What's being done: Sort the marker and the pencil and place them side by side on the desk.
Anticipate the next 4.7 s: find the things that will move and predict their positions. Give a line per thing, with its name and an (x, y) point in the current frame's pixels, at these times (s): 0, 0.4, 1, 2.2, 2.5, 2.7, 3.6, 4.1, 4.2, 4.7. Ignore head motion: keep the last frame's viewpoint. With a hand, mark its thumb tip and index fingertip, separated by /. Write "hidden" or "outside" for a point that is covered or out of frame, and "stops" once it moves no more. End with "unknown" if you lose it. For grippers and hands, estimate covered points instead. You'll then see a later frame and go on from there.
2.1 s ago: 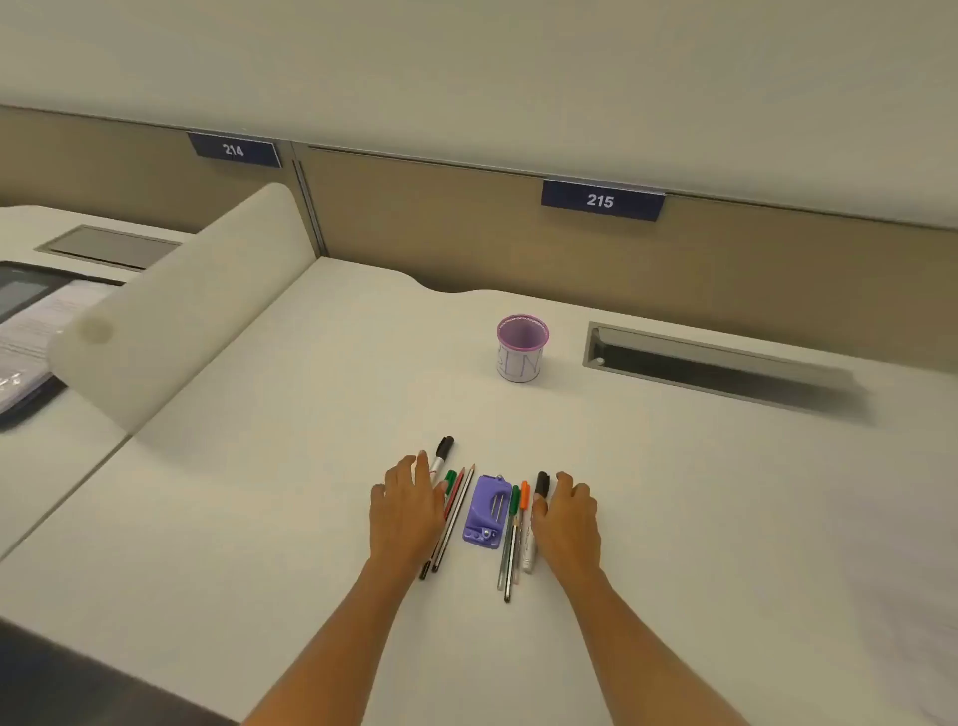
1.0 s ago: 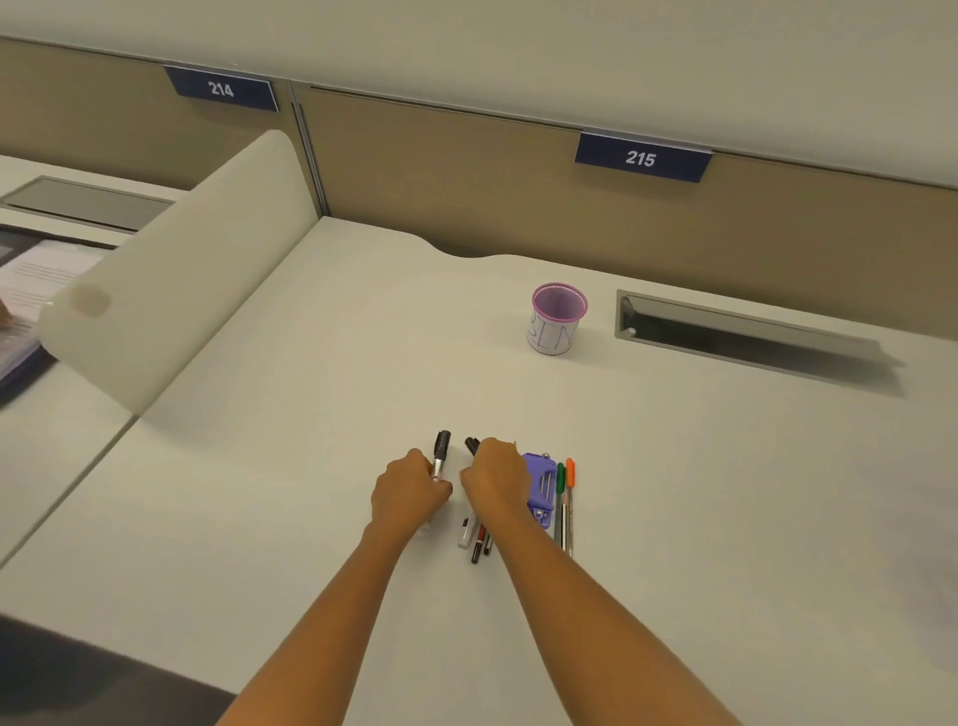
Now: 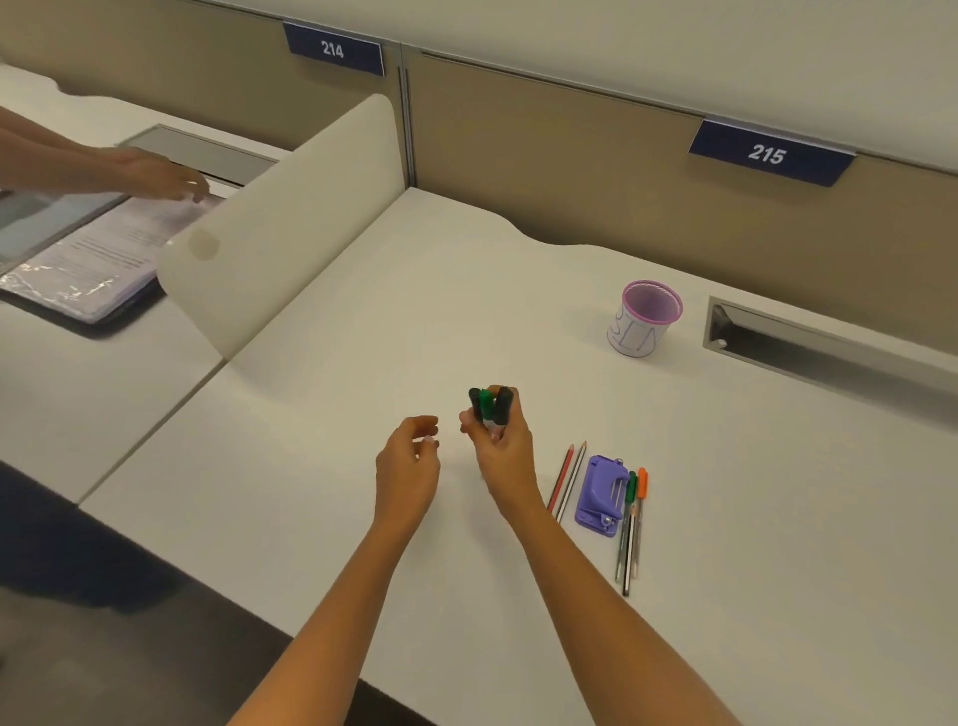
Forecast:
black-capped white marker: (477, 407) (480, 423) (462, 393) (389, 376) stops
black-capped white marker: (501, 409) (492, 437) (471, 396) (401, 374) (399, 381) stops
green-capped white marker: (488, 407) (477, 437) (464, 402) (370, 377) stops
orange pen: (639, 522) (639, 522) (639, 522) (639, 522) (639, 522) (639, 522) (639, 522) (639, 522) (639, 519) (673, 534)
left hand: (427, 442)/(434, 421) (465, 445)/(454, 412) (476, 394)/(472, 401) (380, 368)/(382, 363) (379, 370)/(382, 357) (380, 369)/(383, 357) (544, 452)/(531, 438) (622, 459)/(616, 445) (629, 461)/(625, 447) (651, 490)/(629, 477)
right hand: (460, 416)/(474, 400) (452, 430)/(460, 439) (457, 413)/(452, 411) (391, 381)/(403, 377) (394, 387)/(401, 384) (392, 390)/(399, 385) (579, 448)/(579, 435) (649, 485)/(655, 498) (648, 481)/(653, 495) (671, 498)/(676, 514)

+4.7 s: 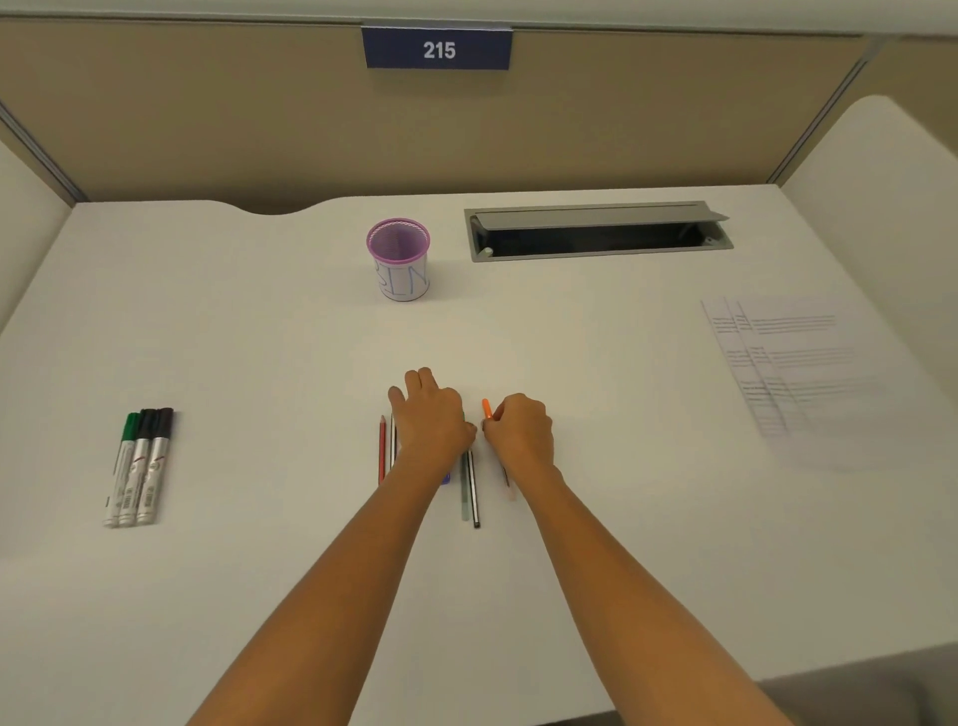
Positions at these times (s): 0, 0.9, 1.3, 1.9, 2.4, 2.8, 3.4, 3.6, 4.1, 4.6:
green pen: (465, 472) (347, 363) (184, 447) (153, 425) (141, 461) stops
orange pen: (498, 448) (355, 362) (192, 444) (166, 438) (154, 469) (154, 456) stops
red pencil: (382, 461) (382, 461) (382, 461) (382, 461) (382, 461) (382, 461) (382, 461) (375, 475) (362, 483) (311, 464)
long silver striped pencil: (394, 449) (394, 449) (394, 449) (394, 449) (394, 449) (394, 449) (394, 449) (374, 469) (362, 475) (305, 446)
short silver striped pencil: (473, 486) (473, 486) (473, 486) (473, 486) (473, 486) (473, 486) (473, 486) (471, 486) (467, 471) (320, 459)
left hand: (465, 421)/(442, 420) (337, 346)/(333, 333) (187, 431)/(193, 422) (155, 439)/(167, 436) (100, 472)/(103, 472) (116, 451)/(101, 433) (394, 473)/(362, 471) (374, 476)/(363, 470) (359, 478)/(356, 477) (307, 453)/(313, 451)
right hand: (486, 417)/(496, 428) (348, 347)/(352, 331) (200, 436)/(204, 421) (200, 444)/(202, 442) (189, 448)/(190, 443) (214, 443)/(223, 431) (455, 421)/(456, 420) (465, 458)/(477, 464) (467, 450)/(475, 457) (320, 443)/(324, 440)

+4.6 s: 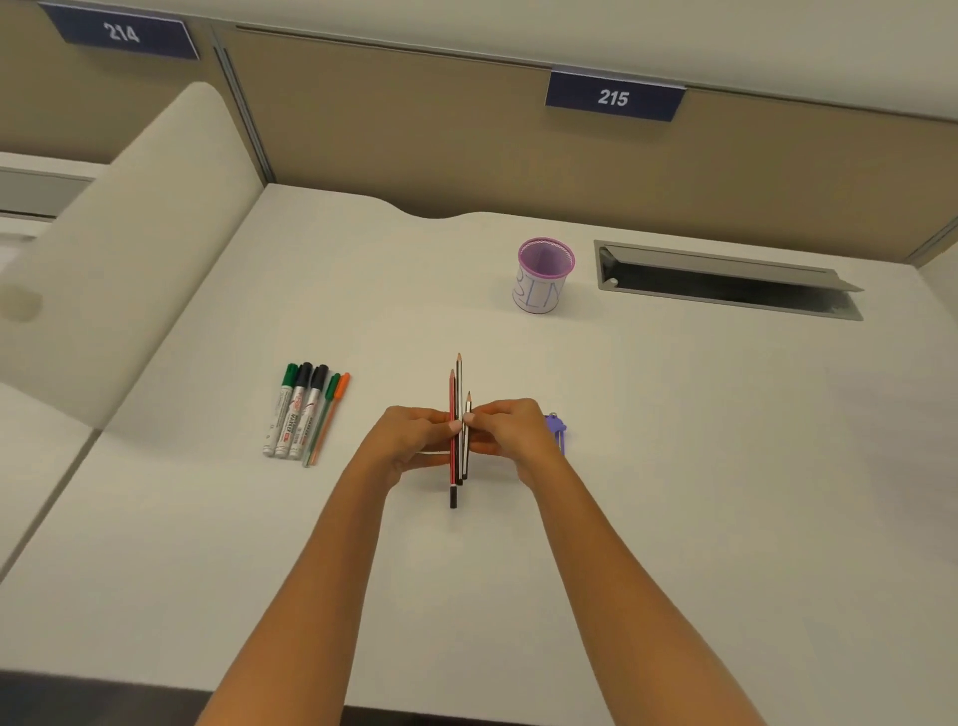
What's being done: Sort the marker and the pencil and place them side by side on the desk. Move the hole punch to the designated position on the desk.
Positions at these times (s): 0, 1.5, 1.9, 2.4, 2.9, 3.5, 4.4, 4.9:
red pencil: (454, 439) (381, 409) (362, 421) (350, 408) (348, 406) (347, 389) (342, 417) (342, 417)
long silver striped pencil: (460, 421) (389, 408) (368, 421) (357, 407) (352, 404) (352, 390) (350, 413) (350, 413)
short silver striped pencil: (467, 436) (392, 430) (368, 442) (360, 429) (363, 423) (354, 404) (351, 425) (351, 425)
purple hole punch: (554, 434) (554, 434) (554, 434) (554, 434) (554, 434) (554, 434) (563, 440) (648, 401)
left hand: (461, 427)/(460, 427) (379, 420)/(368, 396) (352, 429)/(355, 424) (338, 426)/(340, 425) (337, 421)/(337, 416) (358, 410)/(350, 398) (561, 449)/(556, 454) (651, 387)/(616, 375)
right hand: (469, 421)/(469, 420) (388, 420)/(391, 410) (367, 435)/(365, 429) (355, 415)/(354, 419) (355, 409)/(364, 415) (393, 396)/(391, 389) (588, 426)/(570, 419) (678, 397)/(675, 387)

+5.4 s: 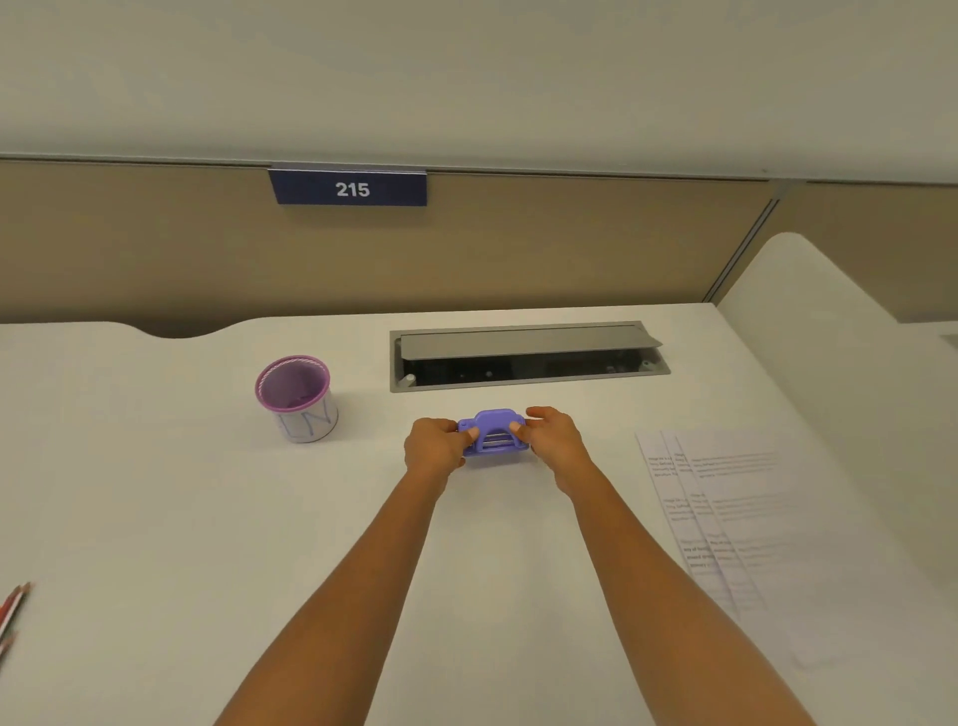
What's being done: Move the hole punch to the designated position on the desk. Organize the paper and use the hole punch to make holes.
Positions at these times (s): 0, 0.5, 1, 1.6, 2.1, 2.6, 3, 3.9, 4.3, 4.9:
purple hole punch: (494, 433) (503, 404) (500, 404) (512, 409) stops
stack of printed paper sheets: (756, 531) (756, 531) (756, 531) (747, 539) (732, 536) (724, 543) (797, 422) (679, 403) (721, 436) (708, 512)
left hand: (474, 427)/(458, 430) (482, 399)/(467, 405) (477, 403)/(459, 404) (596, 476)/(569, 474) (690, 512)/(672, 518) (669, 518)/(669, 519) (735, 445)/(753, 415) (656, 457)/(654, 435) (593, 444)/(583, 422) (608, 502)/(625, 487)
right hand: (512, 425)/(530, 413) (519, 397)/(534, 396) (523, 395)/(535, 394) (755, 478)/(797, 482) (759, 491)/(793, 501) (757, 513)/(758, 516) (840, 442)/(839, 413) (784, 484)/(765, 456) (816, 484)/(798, 462) (782, 512)/(767, 495)

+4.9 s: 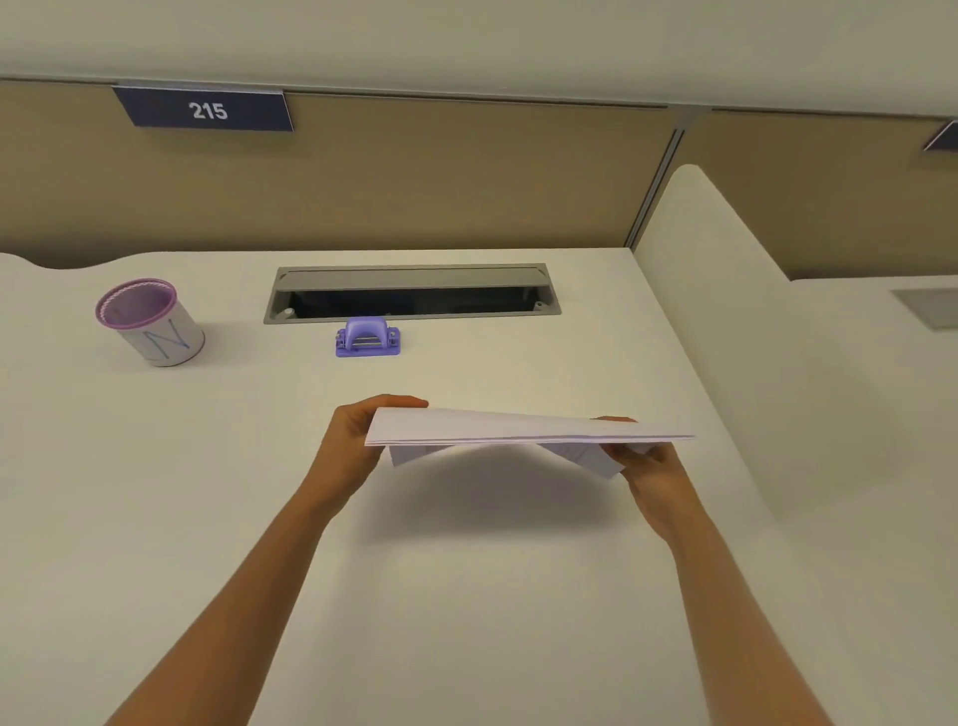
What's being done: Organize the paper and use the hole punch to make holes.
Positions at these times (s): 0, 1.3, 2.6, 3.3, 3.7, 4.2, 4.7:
purple hole punch: (367, 338) (367, 338) (367, 338) (367, 338) (367, 338) (368, 334) (363, 360)
stack of printed paper sheets: (521, 434) (533, 345) (529, 371) (506, 366) (516, 393) (548, 387) (492, 418)
left hand: (406, 417)/(423, 402) (460, 358)/(464, 332) (398, 359)/(399, 336) (400, 403)/(409, 394) (440, 448)/(442, 441) (357, 336)/(356, 318) (364, 346)/(350, 350)
right hand: (598, 436)/(592, 421) (568, 385)/(561, 366) (619, 409)/(613, 386) (639, 421)/(628, 401) (524, 430)/(527, 407) (560, 428)/(561, 410) (522, 446)/(519, 432)

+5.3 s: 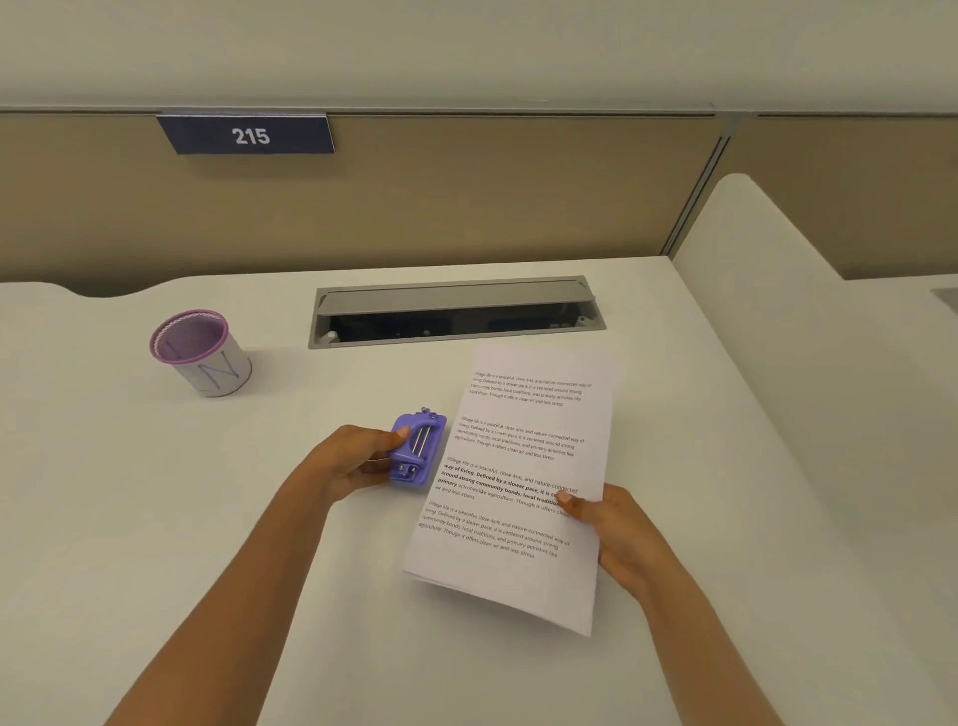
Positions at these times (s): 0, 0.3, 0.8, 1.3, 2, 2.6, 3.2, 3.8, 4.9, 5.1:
purple hole punch: (418, 448) (422, 466) (425, 490) (424, 504) (430, 493) (434, 490) (434, 491) (442, 490) stops
stack of printed paper sheets: (519, 479) (511, 482) (506, 498) (505, 512) (507, 517) (505, 520) (506, 519) (513, 518) (635, 504) (652, 496)
left hand: (410, 436)/(407, 446) (419, 453)/(415, 460) (431, 480)/(425, 486) (429, 486)/(419, 506) (430, 472)/(406, 483) (416, 428)/(393, 421) (410, 437)/(390, 418) (420, 425)/(401, 414) (541, 514)/(544, 513) (571, 497)/(572, 501)
right hand: (553, 495)/(545, 479) (550, 498)/(541, 482) (544, 512)/(533, 497) (540, 525)/(532, 511) (542, 530)/(533, 518) (540, 531)/(531, 517) (540, 530)/(530, 516) (543, 525)/(536, 505) (671, 523)/(656, 500) (691, 512)/(675, 492)

